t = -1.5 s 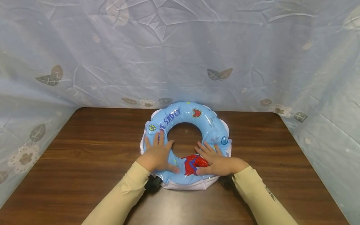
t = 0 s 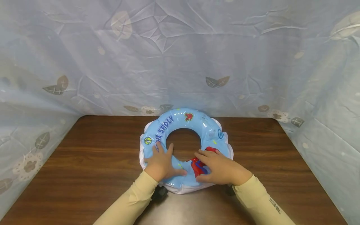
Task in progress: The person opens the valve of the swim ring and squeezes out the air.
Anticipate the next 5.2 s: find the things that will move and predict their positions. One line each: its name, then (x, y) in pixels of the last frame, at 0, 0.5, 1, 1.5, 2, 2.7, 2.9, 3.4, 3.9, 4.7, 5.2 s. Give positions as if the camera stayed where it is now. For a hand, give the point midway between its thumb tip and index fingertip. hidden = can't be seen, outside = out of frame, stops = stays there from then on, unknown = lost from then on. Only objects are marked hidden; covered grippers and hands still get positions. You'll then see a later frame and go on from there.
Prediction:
left hand: (178, 157) (178, 158) (173, 151) (173, 159) (176, 162) (178, 165) (179, 166) (181, 166) (183, 167) (176, 154) (174, 156)
right hand: (195, 165) (190, 169) (191, 173) (191, 173) (199, 167) (201, 165) (201, 160) stops

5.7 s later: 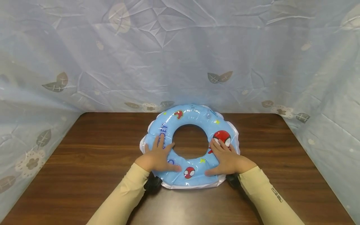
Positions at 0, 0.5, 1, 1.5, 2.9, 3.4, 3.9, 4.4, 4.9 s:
right hand: (207, 156) (206, 157) (205, 157) (206, 157) (204, 161) (203, 157) (201, 161) (204, 157) (204, 158)

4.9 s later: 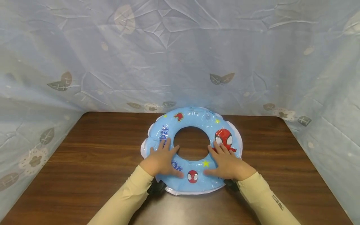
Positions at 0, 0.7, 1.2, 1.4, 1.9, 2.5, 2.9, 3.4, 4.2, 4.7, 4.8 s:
left hand: (180, 159) (181, 159) (185, 162) (184, 164) (184, 166) (186, 165) (186, 165) (187, 165) (192, 166) (183, 161) (183, 163)

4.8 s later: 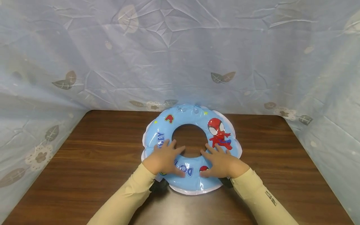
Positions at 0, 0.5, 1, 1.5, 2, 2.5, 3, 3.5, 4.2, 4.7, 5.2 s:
right hand: (200, 163) (201, 164) (203, 163) (204, 162) (205, 161) (200, 166) (201, 167) (203, 165) (204, 161) (207, 159) (207, 159)

